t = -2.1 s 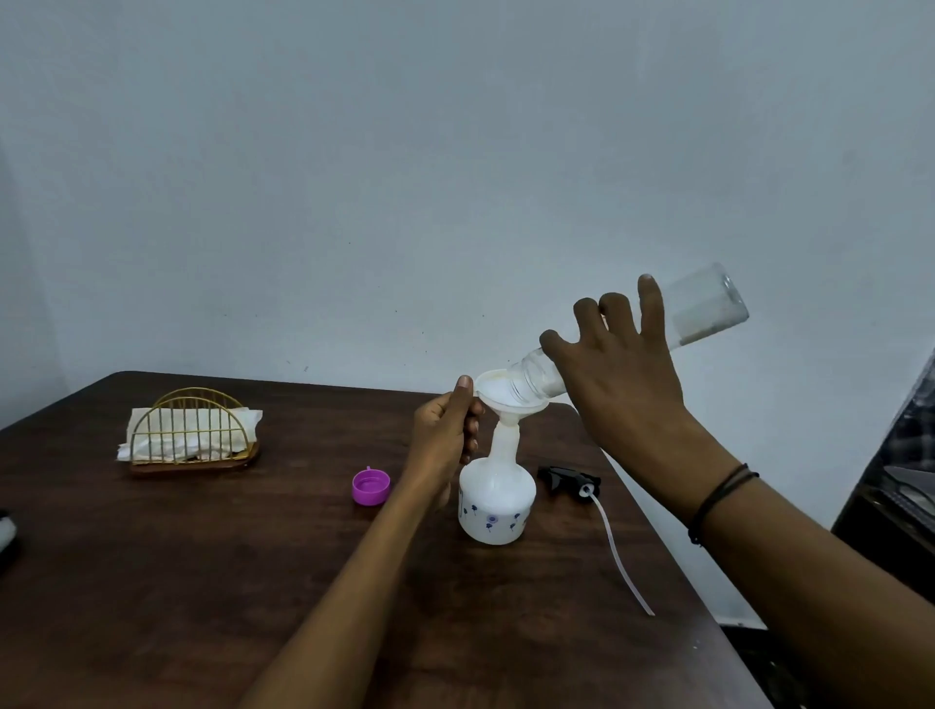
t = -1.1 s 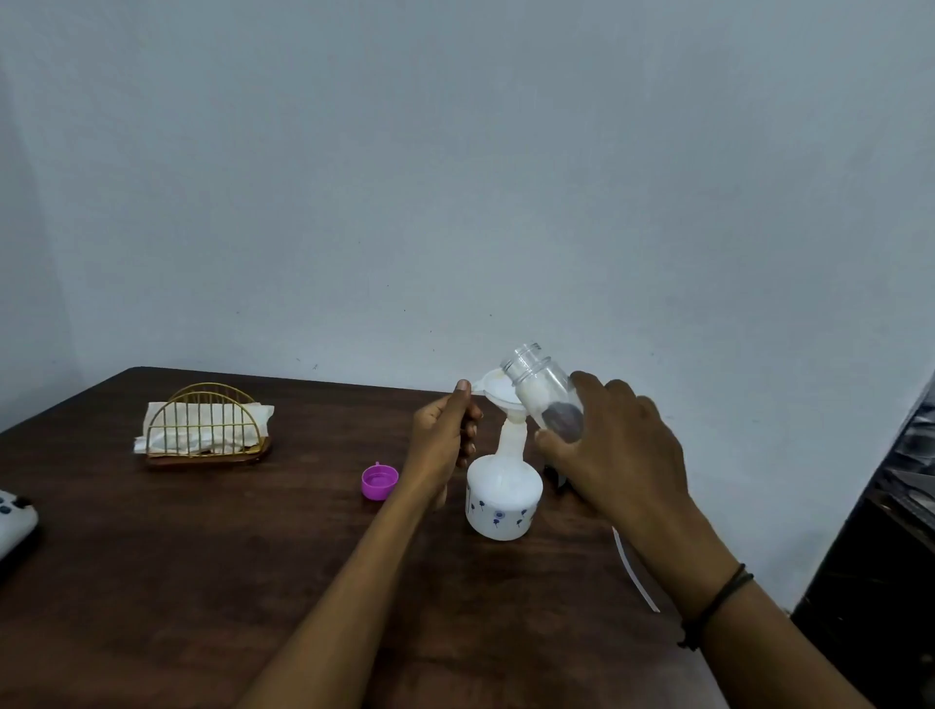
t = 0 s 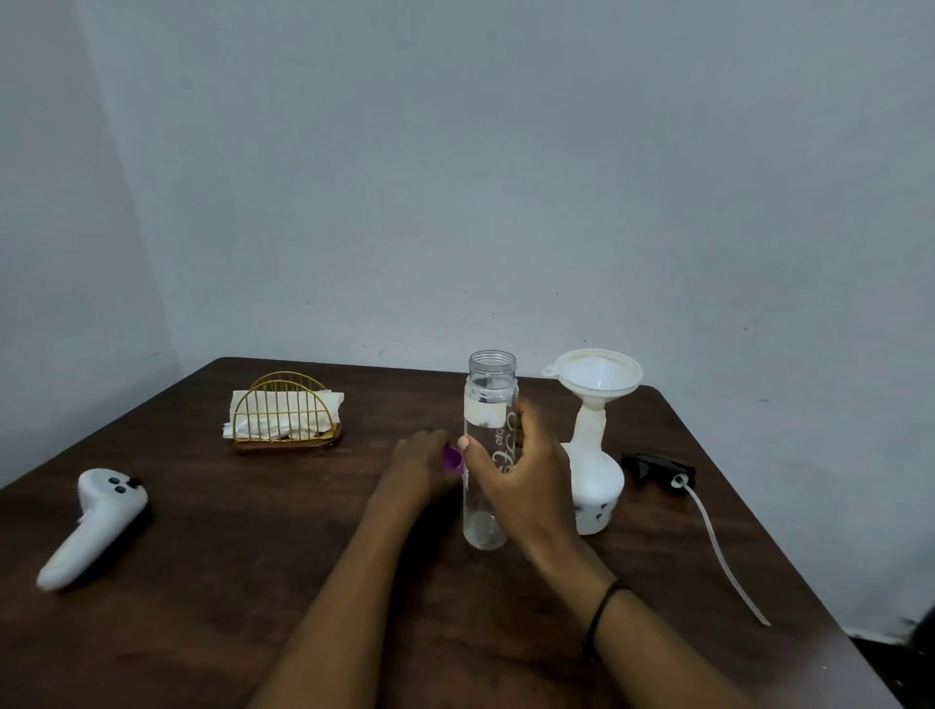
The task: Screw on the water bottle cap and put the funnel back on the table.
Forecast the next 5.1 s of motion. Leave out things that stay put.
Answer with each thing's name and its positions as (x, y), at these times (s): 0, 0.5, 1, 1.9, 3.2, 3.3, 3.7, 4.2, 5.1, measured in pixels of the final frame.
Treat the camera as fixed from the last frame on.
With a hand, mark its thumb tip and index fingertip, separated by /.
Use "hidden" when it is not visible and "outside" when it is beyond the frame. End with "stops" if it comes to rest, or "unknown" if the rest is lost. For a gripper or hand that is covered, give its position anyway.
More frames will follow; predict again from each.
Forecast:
purple bottle cap: (451, 458) (438, 348) (481, 367) stops
left hand: (467, 468)/(452, 456) (453, 348)/(425, 330) (503, 384)/(487, 349) (485, 353)/(472, 326) (463, 359)/(478, 353) (492, 370)/(467, 351) (477, 364)/(471, 357) (454, 353)/(470, 368) (489, 369)/(472, 358)

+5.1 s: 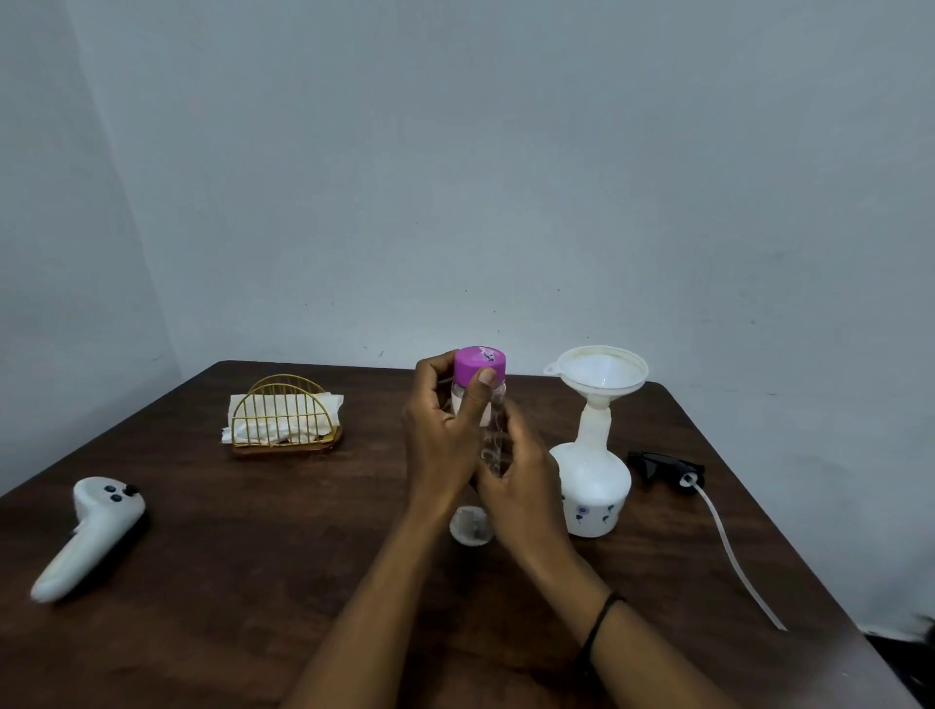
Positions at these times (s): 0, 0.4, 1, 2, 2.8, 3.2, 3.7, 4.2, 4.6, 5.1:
clear water bottle: (485, 447) (452, 418) (444, 418) (446, 431) stops
purple bottle cap: (479, 365) (453, 350) (442, 349) stops
white funnel: (602, 374) (602, 374) (602, 374) (602, 374) (609, 366) (615, 356) (614, 354) (555, 384) (420, 419) (356, 467)
left hand: (489, 369)/(470, 357) (473, 375)/(435, 339) (462, 382)/(427, 353) (541, 387)/(542, 363) (553, 358)/(565, 373) (557, 347)/(571, 363) (555, 338)/(569, 358) (497, 362)/(505, 380) (364, 392)/(369, 412) (320, 441)/(326, 449)
right hand: (463, 446)/(490, 387) (449, 419)/(469, 374) (439, 423)/(458, 377) (654, 387)/(664, 360) (623, 394)/(655, 345) (632, 386)/(667, 334) (628, 383)/(663, 334) (574, 409)/(595, 364) (448, 450)/(469, 385) (371, 492)/(409, 422)

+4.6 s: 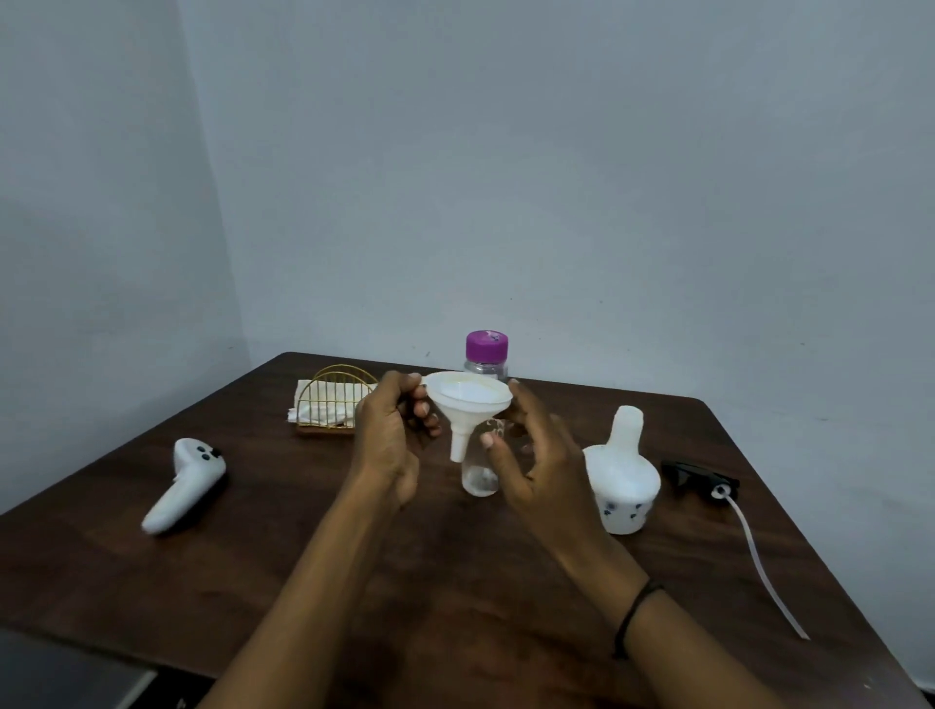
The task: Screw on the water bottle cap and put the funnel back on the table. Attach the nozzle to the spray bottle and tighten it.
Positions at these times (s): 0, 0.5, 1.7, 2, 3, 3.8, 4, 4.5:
white funnel: (466, 403) (406, 447) (402, 457) stops
black spray nozzle with tube: (701, 481) (701, 481) (701, 481) (695, 480) (677, 477) (690, 415) (702, 372) (815, 314)
left hand: (418, 379)/(422, 396) (375, 423)/(380, 430) (397, 410)/(409, 434) (518, 422)/(512, 451) (632, 486)/(591, 420) (641, 501)/(603, 440) (640, 501)/(605, 444) (638, 498)/(609, 447)
right hand: (488, 434)/(510, 379) (416, 471)/(453, 413) (520, 435)/(512, 425) (669, 409)/(653, 422) (696, 488)/(692, 473) (700, 424)/(710, 414) (715, 388)/(726, 375) (794, 319)/(790, 304)

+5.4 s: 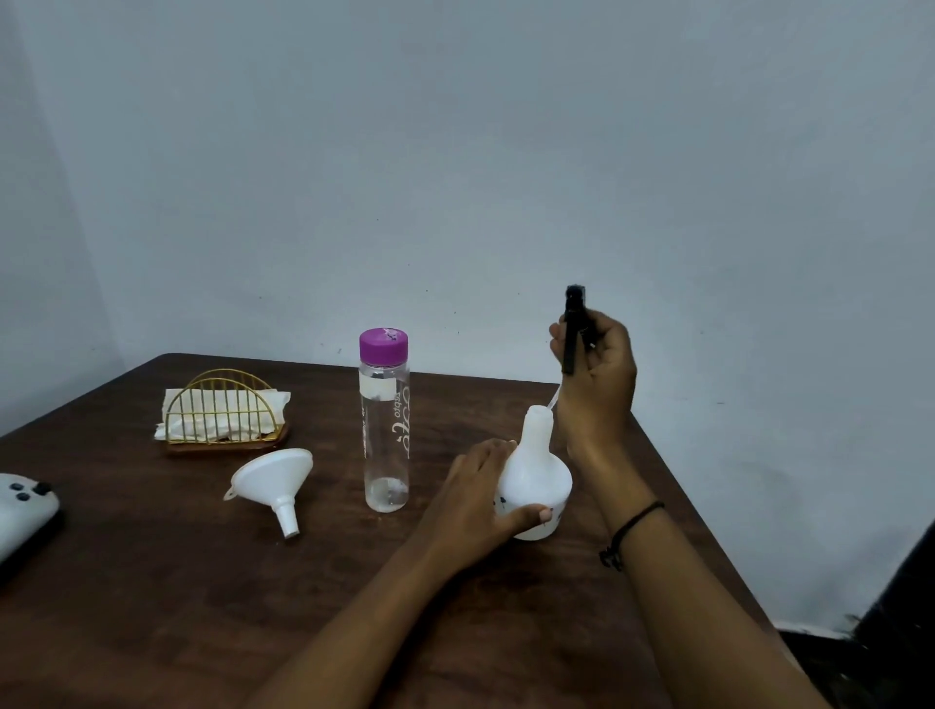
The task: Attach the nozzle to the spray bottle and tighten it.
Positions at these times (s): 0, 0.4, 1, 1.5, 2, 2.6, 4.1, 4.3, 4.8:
black spray nozzle with tube: (576, 319) (540, 375) (530, 395) (534, 392) (527, 388) (529, 387) (522, 382) (518, 384) (530, 389)
white floral spray bottle: (533, 487) (530, 487) (518, 488) (514, 488) (519, 488) (520, 486) (524, 486) (526, 489) (539, 498)
left hand: (549, 506)/(524, 447) (547, 506)/(519, 441) (545, 503)/(514, 435) (542, 504)/(520, 444) (547, 502)/(518, 442) (549, 505)/(516, 446) (551, 507)/(520, 449) (551, 511)/(505, 449) (563, 523)/(540, 445)
right hand: (566, 323)/(575, 312) (534, 381)/(540, 370) (522, 406)/(527, 390) (521, 412)/(542, 404) (525, 412)/(542, 399) (532, 410)/(536, 411) (515, 409)/(510, 409) (511, 415)/(512, 405) (496, 429)/(520, 433)

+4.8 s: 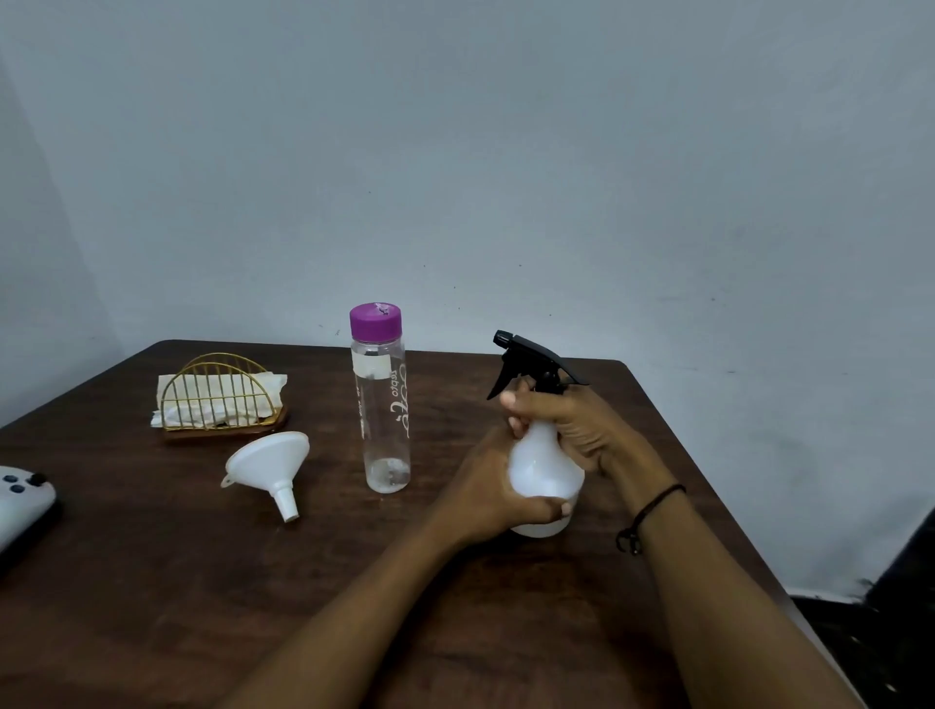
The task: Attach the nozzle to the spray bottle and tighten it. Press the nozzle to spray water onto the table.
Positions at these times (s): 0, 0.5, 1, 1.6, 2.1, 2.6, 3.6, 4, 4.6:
black spray nozzle with tube: (532, 361) (535, 360) (540, 359) (532, 360) (535, 362) (581, 375) (597, 443) (584, 433) (586, 434)
white floral spray bottle: (544, 475) (538, 475) (543, 475) (537, 475) (542, 478) (633, 513) (748, 553) (736, 549) (739, 551)
left hand: (570, 499)/(544, 420) (573, 500)/(548, 439) (576, 505)/(543, 424) (576, 505)/(542, 432) (574, 508)/(556, 434) (497, 445)/(485, 395) (470, 449)/(477, 402) stops
right hand: (497, 405)/(522, 408) (509, 385)/(516, 398) (497, 397)/(519, 414) (501, 388)/(514, 401) (492, 382)/(491, 382) (546, 394)/(545, 390) (579, 489)/(565, 454) (568, 488)/(554, 453) (565, 489)/(555, 445)

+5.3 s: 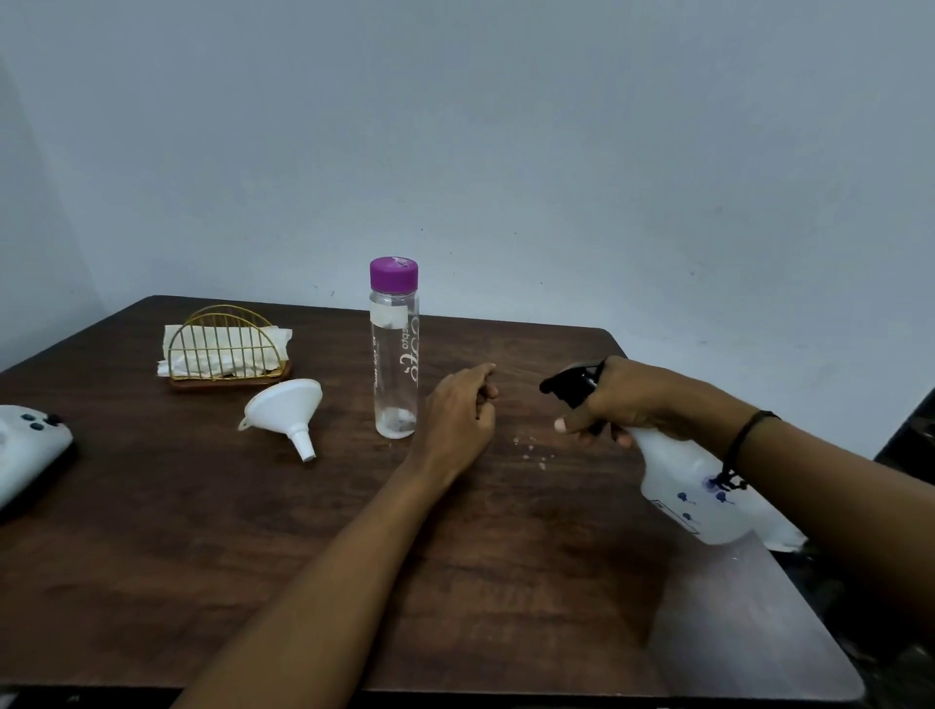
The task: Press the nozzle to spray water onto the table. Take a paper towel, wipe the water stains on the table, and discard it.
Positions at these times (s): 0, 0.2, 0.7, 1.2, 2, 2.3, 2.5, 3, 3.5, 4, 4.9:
black spray nozzle with tube: (573, 384) (584, 346) (624, 300) (616, 307) (616, 307) (616, 307) hidden hidden hidden hidden hidden
white floral spray bottle: (691, 487) (670, 464) (599, 397) stops
white paper towel: (225, 345) (225, 345) (225, 345) (225, 345) (225, 345) (225, 345) (225, 345) (219, 338) (216, 321) (217, 320) (196, 285)
left hand: (480, 400)/(491, 362) (479, 400)/(488, 359) (485, 395)/(493, 359) (493, 388)/(495, 358) (185, 339)/(190, 322) (176, 344)/(160, 321) (189, 354)/(172, 330) (173, 350)/(171, 329) (159, 324)/(162, 300) (179, 298)/(180, 289) (162, 249)/(152, 227)
right hand: (556, 427)/(545, 389) (558, 386)/(550, 342) (590, 312)/(594, 312) (627, 317)/(674, 303) (277, 333)/(266, 321) (293, 340)/(285, 328) (289, 339)/(271, 333) (285, 338)/(271, 340) (275, 319)/(267, 302) (266, 317)/(265, 288) (243, 297)/(255, 269)

